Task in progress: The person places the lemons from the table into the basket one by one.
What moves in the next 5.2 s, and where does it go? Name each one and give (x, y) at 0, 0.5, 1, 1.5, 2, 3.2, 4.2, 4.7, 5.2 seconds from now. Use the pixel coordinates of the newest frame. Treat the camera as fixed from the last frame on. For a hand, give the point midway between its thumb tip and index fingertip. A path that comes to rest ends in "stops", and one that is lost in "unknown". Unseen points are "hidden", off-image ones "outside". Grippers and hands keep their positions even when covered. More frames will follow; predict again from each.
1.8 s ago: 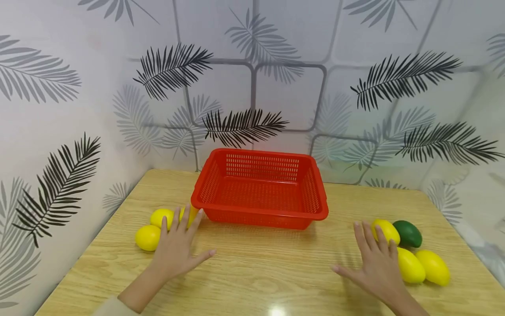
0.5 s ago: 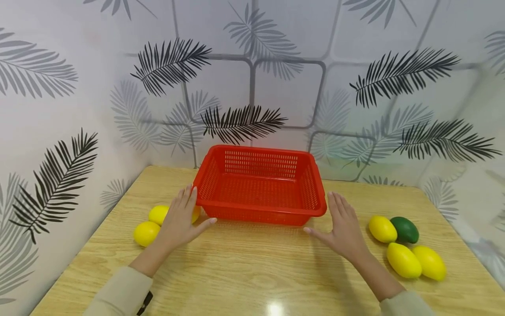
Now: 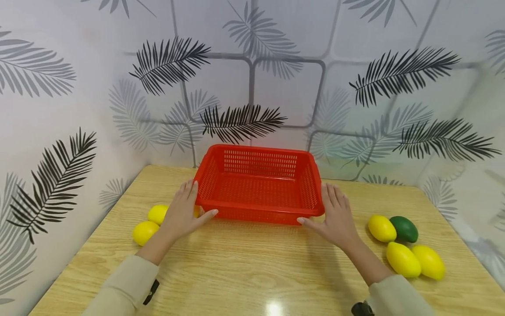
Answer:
red plastic basket: (259, 184) (259, 185) (259, 185) (258, 185) (259, 185) (262, 185) (267, 187) (268, 187) (272, 187)
left hand: (212, 193) (215, 187) (217, 187) (221, 187) (221, 188) (224, 189) (228, 191) (229, 191) unknown
right hand: (308, 198) (304, 193) (299, 193) stops

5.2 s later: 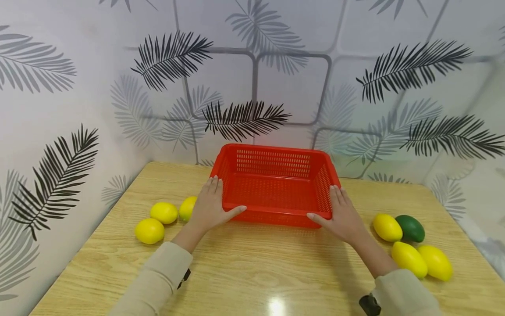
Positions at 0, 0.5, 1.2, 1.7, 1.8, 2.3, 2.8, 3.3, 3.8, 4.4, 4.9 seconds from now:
red plastic basket: (276, 185) (279, 185) (283, 185) (285, 185) (285, 185) (286, 186) (287, 186) (287, 186) (288, 187) stops

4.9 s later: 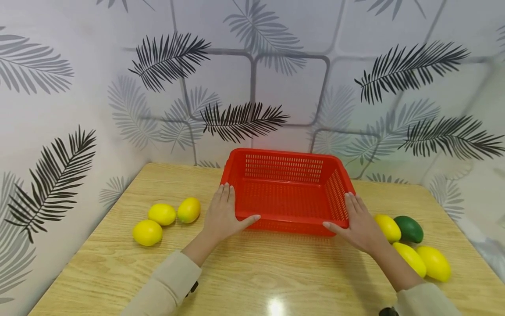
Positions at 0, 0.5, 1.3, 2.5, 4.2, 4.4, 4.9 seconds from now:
red plastic basket: (287, 191) (287, 193) (288, 196) (288, 200) hidden (288, 203) (288, 204)

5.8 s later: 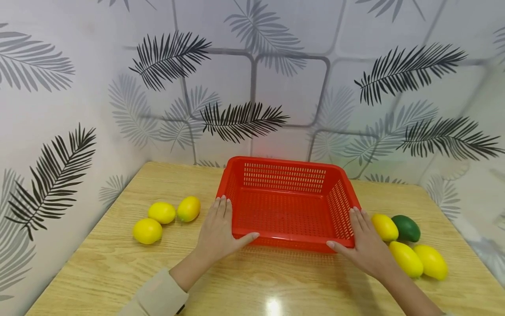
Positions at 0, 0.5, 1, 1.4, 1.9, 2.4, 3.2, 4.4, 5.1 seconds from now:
red plastic basket: (288, 205) (288, 206) (288, 208) (289, 210) (289, 212) (289, 214) (290, 218) stops

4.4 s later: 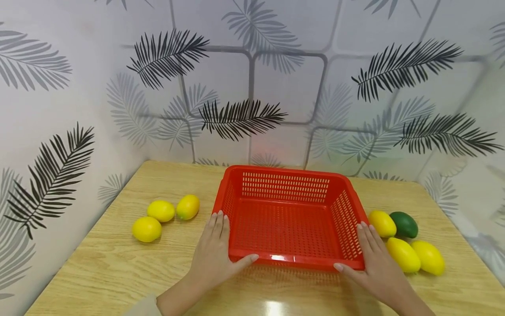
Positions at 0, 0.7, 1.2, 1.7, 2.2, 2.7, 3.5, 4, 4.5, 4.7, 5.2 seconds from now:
yellow lemon with greenish tip: (187, 207) (187, 207) (187, 207) (188, 207) (189, 207) (194, 199) (211, 184) (228, 187) (247, 204) (250, 210) (251, 227)
left hand: (245, 228) (235, 217) (207, 198) (201, 203) (200, 202) (204, 195) (218, 183) (234, 186) (251, 201) (254, 207) (256, 222)

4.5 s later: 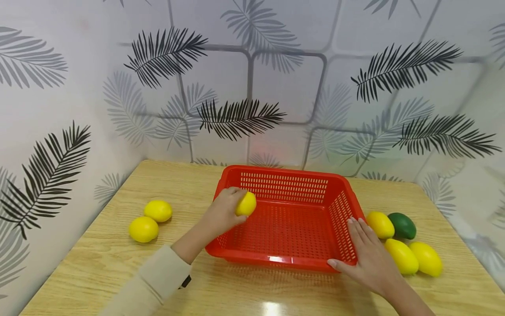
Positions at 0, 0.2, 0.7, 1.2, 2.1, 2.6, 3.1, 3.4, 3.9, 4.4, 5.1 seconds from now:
yellow lemon with greenish tip: (245, 205) (248, 210) (249, 227) (247, 237) (243, 243) stops
left hand: (249, 201) (252, 207) (254, 223) (254, 232) (233, 198) (205, 192) (188, 201) (183, 204) (170, 211) (162, 219) (160, 223)

